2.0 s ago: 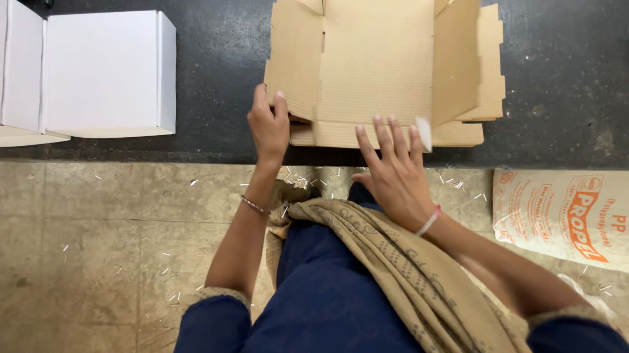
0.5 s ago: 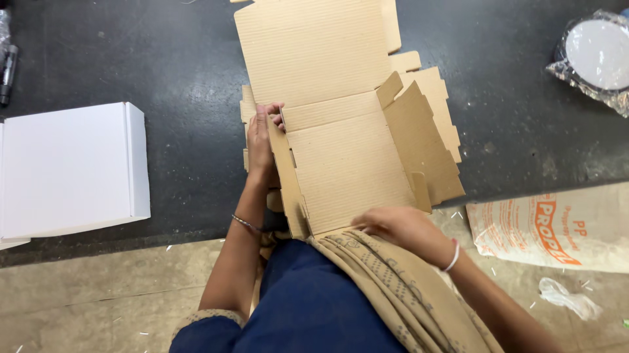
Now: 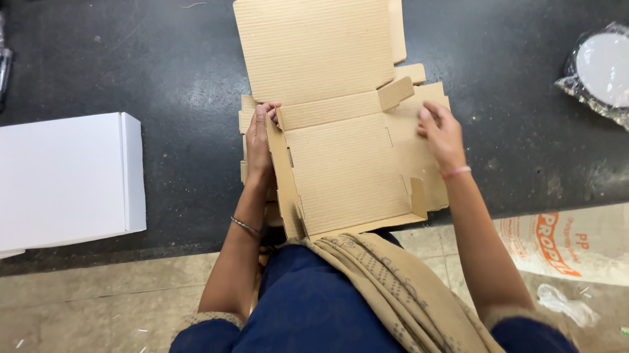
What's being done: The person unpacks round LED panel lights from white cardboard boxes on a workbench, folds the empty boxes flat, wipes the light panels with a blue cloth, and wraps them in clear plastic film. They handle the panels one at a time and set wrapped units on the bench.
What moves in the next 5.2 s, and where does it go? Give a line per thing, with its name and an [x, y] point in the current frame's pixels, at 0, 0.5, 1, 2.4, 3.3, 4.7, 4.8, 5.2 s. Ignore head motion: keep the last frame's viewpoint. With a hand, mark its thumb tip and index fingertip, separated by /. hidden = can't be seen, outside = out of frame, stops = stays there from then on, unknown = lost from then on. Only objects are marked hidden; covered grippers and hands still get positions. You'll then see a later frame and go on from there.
white and brown folding cardboard box: [346, 172] [345, 168] [341, 141] [358, 131] [355, 134] [301, 127] [297, 127] [295, 127]
left hand: [257, 106]/[280, 105] [250, 110]/[285, 121] [273, 99]/[258, 80] [333, 173]/[322, 147] [298, 148]/[303, 140] [330, 184]/[312, 173] [349, 200]/[315, 178] [348, 213]/[316, 168]
right hand: [424, 111]/[425, 102] [376, 230]/[365, 210] [361, 195]/[332, 177] [348, 193]/[346, 173] [319, 193]/[334, 185] [398, 174]/[394, 160] [397, 174]/[389, 151] [402, 161]/[369, 131]

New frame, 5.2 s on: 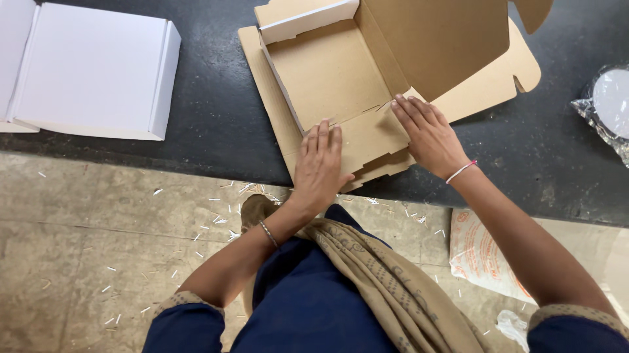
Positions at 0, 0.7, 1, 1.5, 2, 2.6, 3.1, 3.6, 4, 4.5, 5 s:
white and brown folding cardboard box: [327, 76] [325, 73] [324, 69] [325, 64] [326, 66] [368, 84] [376, 93] [399, 88] [399, 88] [401, 82] [406, 82]
round LED panel in clear plastic: [610, 105] [610, 105] [610, 105] [610, 105] [610, 105] [610, 105] outside [591, 76] [408, 76] [388, 92] [388, 92]
left hand: [353, 177]/[335, 124] [339, 146]/[337, 117] [331, 129]/[335, 112] [326, 108]/[323, 82] [351, 120]/[339, 118] [415, 145]/[400, 119] [411, 149]/[407, 90] [426, 98]/[404, 61] [316, 73]/[297, 49] outside [361, 17]/outside
right hand: [414, 140]/[393, 102] [413, 115]/[377, 88] [404, 98]/[373, 82] [390, 86]/[358, 66] [366, 119]/[369, 99] [414, 109]/[411, 88] [582, 108]/[618, 92] [626, 70]/[616, 63] [449, 56]/[444, 44] outside [470, 16]/outside

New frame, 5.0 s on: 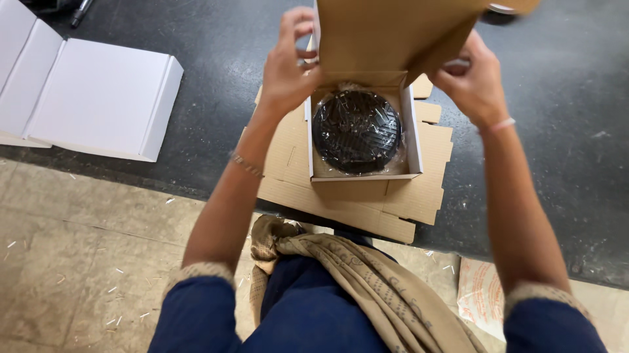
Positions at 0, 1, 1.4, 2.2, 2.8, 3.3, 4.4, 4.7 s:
white and brown folding cardboard box: [362, 126] [366, 118] [368, 76] [372, 70] [371, 68] stops
left hand: [329, 63]/[308, 25] [300, 141]/[286, 99] [307, 38]/[298, 24] outside outside [306, 47]/[299, 33] [254, 144]/[232, 113] [290, 102]/[286, 98]
right hand: [432, 66]/[436, 37] [441, 141]/[445, 96] [460, 59]/[466, 38] [462, 26]/[470, 4] [466, 34]/[474, 10] [452, 72]/[465, 47] [324, 225]/[308, 208] [385, 182]/[376, 176]

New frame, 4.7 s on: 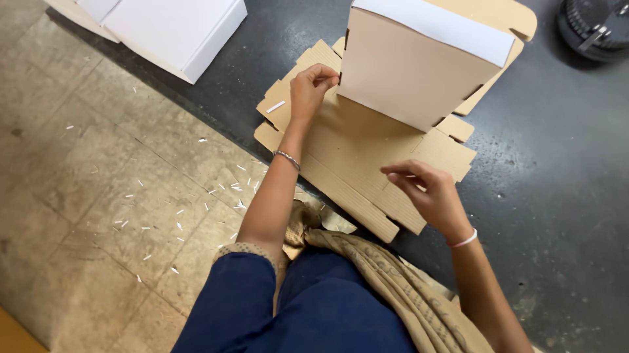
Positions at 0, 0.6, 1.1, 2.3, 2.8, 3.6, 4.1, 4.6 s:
white and brown folding cardboard box: [418, 64] [418, 64] [418, 64] outside [210, 7] [197, 4] [177, 9] outside
left hand: [337, 78]/[335, 73] [332, 64]/[332, 62] [262, 109]/[253, 75] [159, 83]/[170, 81] [172, 31]/[137, 32] [159, 35]/[144, 46] [141, 45]/[135, 52] [170, 67]/[166, 50]
right hand: [392, 178]/[386, 170] [426, 189]/[418, 181] [447, 173]/[438, 169] [234, 66]/[212, 28] outside outside outside/[258, 4] [303, 61]/[319, 49]

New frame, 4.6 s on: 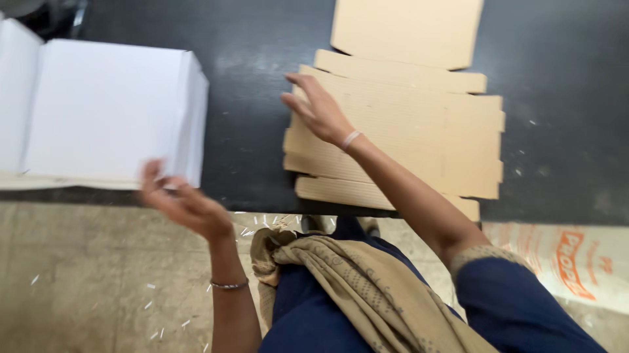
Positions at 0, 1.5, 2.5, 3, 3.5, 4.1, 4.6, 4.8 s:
white and brown folding cardboard box: [393, 137] [407, 133] [408, 128] [399, 125] [402, 134] [402, 129] [396, 132] [397, 132]
left hand: [177, 181]/[155, 165] [314, 163]/[306, 150] [359, 119]/[350, 103] [359, 81]/[352, 61] [388, 88]/[383, 83] [311, 64]/[322, 66] [389, 226]/[384, 199] [382, 210]/[386, 189]
right hand: [287, 98]/[291, 78] [514, 160]/[510, 143] [469, 131]/[452, 125] [452, 102]/[474, 81] [420, 99]/[424, 85] [533, 68]/[487, 82] [430, 232]/[437, 215] [425, 235]/[434, 211]

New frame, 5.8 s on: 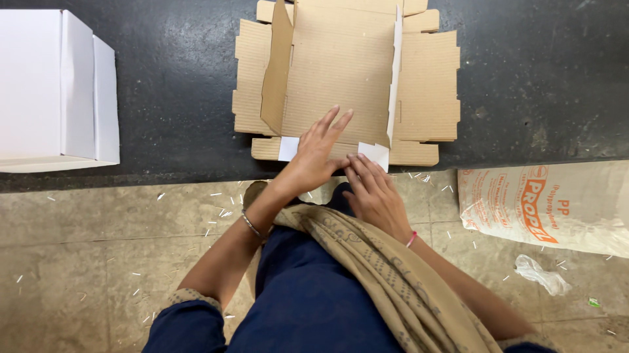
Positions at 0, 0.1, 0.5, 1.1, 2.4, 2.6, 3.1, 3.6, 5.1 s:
white and brown folding cardboard box: [339, 76] [342, 75] [348, 78] [356, 83] [359, 114] [359, 114] [360, 103] [357, 90] [377, 76]
left hand: [349, 161]/[349, 112] [335, 182]/[346, 128] [321, 158]/[349, 140] [250, 14]/[261, 8] [283, 28]/[299, 27] [280, 27]/[290, 27] [282, 26]/[289, 32] [308, 67]/[275, 24] [344, 127]/[327, 109]
right hand: [348, 195]/[350, 163] [347, 191]/[347, 158] [355, 185]/[354, 155] [378, 137]/[372, 136] [435, 35]/[428, 31] [388, 90]/[392, 61] [352, 177]/[345, 152] [351, 159]/[321, 136] [343, 132]/[362, 132]

